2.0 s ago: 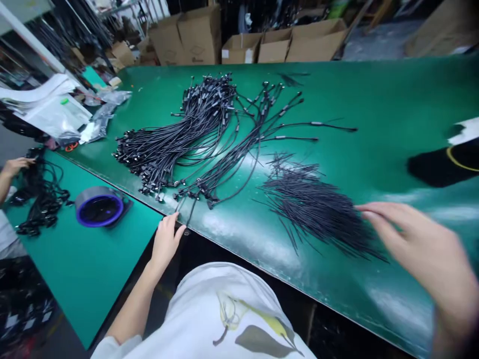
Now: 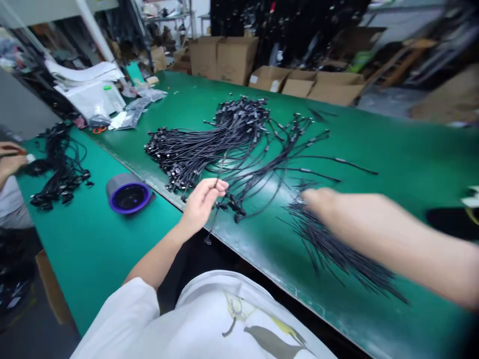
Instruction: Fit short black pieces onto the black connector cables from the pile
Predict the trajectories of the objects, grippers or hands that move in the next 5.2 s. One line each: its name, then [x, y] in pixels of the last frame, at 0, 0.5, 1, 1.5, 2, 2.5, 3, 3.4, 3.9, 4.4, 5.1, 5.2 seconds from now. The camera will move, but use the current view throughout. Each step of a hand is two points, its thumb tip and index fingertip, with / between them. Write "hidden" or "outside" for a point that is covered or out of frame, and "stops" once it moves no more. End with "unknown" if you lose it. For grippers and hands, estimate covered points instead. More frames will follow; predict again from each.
black connector cable: [251, 175] [264, 183] [257, 182] [282, 215] [282, 226] [290, 240] [299, 250] [301, 241] [286, 273] [308, 256] [330, 253] [322, 248]
short black twist tie: hidden hidden hidden hidden hidden hidden hidden hidden hidden hidden [330, 257] [316, 256]
left hand: [218, 191]/[223, 191] [207, 179]/[220, 181] [218, 194]/[225, 196] [272, 209]/[272, 220] [283, 232]/[276, 239] [288, 243]/[282, 249] [300, 253]/[291, 260] [304, 244]/[289, 256] [292, 276]/[281, 279] [305, 260]/[292, 269] [331, 259]/[320, 253] [327, 255]/[317, 249]

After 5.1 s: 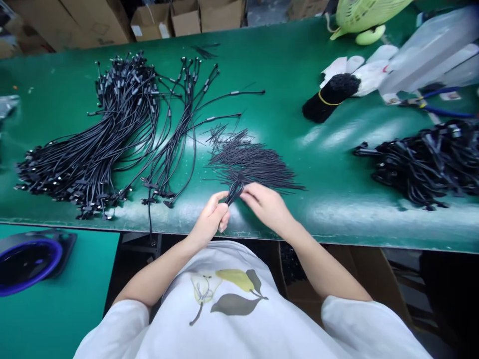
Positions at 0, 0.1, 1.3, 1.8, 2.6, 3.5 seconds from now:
black connector cable: [232, 195] [228, 193] [206, 215] [203, 192] [193, 202] [204, 180]
short black twist tie: [239, 195] [229, 202] hidden hidden hidden [202, 191]
left hand: [230, 202]/[230, 198] [227, 200]/[228, 195] [211, 215]/[211, 219] [207, 200]/[210, 182] [181, 184]/[203, 203] [206, 194]/[211, 189]
right hand: [246, 192]/[243, 194] [232, 202]/[231, 204] [218, 216]/[216, 214] [209, 192]/[210, 196] [203, 202]/[205, 206] [214, 182]/[218, 170]

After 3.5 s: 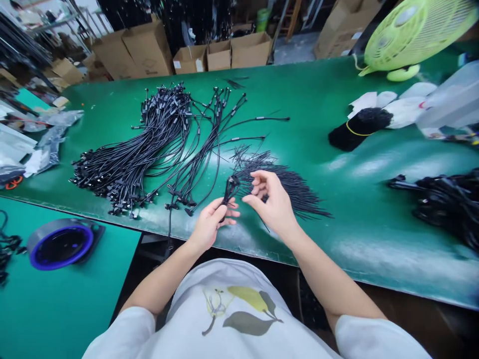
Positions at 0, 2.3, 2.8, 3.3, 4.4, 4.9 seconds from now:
black connector cable: hidden hidden [164, 170] [178, 188] [209, 195] [207, 206]
right hand: [239, 194]/[243, 184] outside [217, 114]/[214, 120] [241, 196]/[244, 202] [213, 196]/[216, 180] [209, 197]/[210, 208]

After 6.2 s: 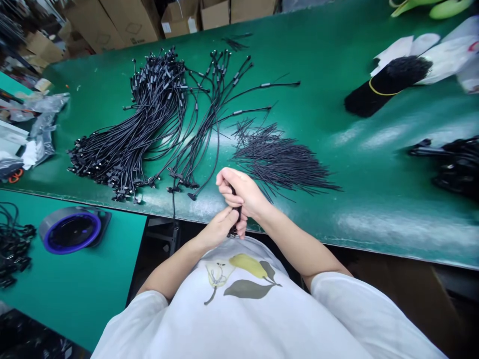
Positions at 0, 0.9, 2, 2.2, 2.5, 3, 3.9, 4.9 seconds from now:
black connector cable: [237, 214] [220, 177] [247, 206] [250, 192] [258, 192] [246, 189] [229, 186] [227, 198]
short black twist tie: hidden hidden hidden [304, 190] [298, 191] [242, 195] hidden hidden
left hand: [239, 210]/[244, 219] [222, 188]/[221, 200] [241, 211]/[240, 222] [249, 200]/[245, 209] [257, 199]/[260, 203] [239, 198]/[247, 186] [232, 197]/[226, 174] [224, 195]/[235, 200]
right hand: [221, 167]/[217, 182] [220, 206]/[208, 202] [294, 202]/[285, 194] [311, 191]/[308, 193] [303, 192]/[302, 195] [247, 205]/[243, 203] [237, 184]/[235, 188] [232, 195]/[233, 203]

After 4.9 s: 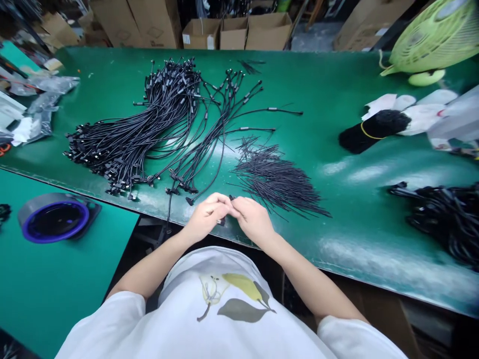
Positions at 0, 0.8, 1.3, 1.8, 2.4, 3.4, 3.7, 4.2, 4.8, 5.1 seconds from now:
black connector cable: [228, 207] [316, 189] hidden hidden hidden hidden hidden hidden hidden hidden
black connector cable: [170, 204] [170, 204] [171, 194] [171, 184] [139, 205] [149, 167] [196, 190] [178, 173] [206, 194] [207, 192]
left hand: [227, 204]/[235, 211] [254, 225]/[261, 214] [182, 205]/[174, 189] [173, 188]/[175, 180] [117, 223]/[121, 228] [144, 193]/[159, 200] [189, 198]/[196, 204] [127, 194]/[141, 191] [196, 197]/[203, 204] [204, 198]/[209, 212]
right hand: [232, 205]/[231, 214] [312, 197]/[308, 198] unknown

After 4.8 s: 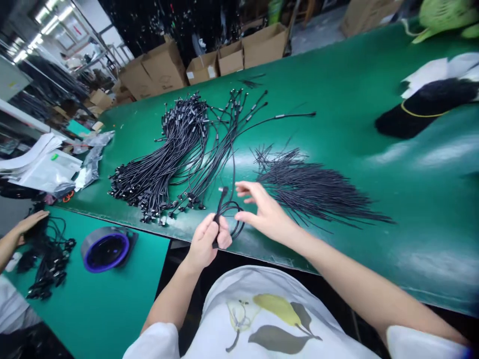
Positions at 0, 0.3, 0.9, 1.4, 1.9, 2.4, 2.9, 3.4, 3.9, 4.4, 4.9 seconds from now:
black connector cable: [228, 216] [231, 213] [267, 257] [278, 239] [264, 262] [265, 262] [222, 227] [244, 225] [239, 249] [238, 266] [235, 233]
short black twist tie: hidden hidden hidden hidden hidden hidden [238, 216] [237, 230] hidden hidden hidden
left hand: [217, 221]/[226, 227] [226, 221]/[234, 234] [263, 257]/[269, 263] [264, 243]/[261, 256] [265, 264]/[259, 275] [263, 268]/[261, 278] [226, 236]/[228, 241] [243, 236]/[250, 234] [250, 249]/[248, 258] [254, 260]/[250, 261] [230, 224]/[249, 225]
right hand: [234, 210]/[234, 201] [235, 209]/[237, 218] [256, 212]/[241, 218] [268, 202]/[257, 210] [266, 263]/[270, 266] [267, 265]/[274, 270] [249, 217]/[251, 218] [248, 243]/[245, 242] [248, 253]/[250, 250] [256, 256]/[262, 257] [241, 217]/[243, 225]

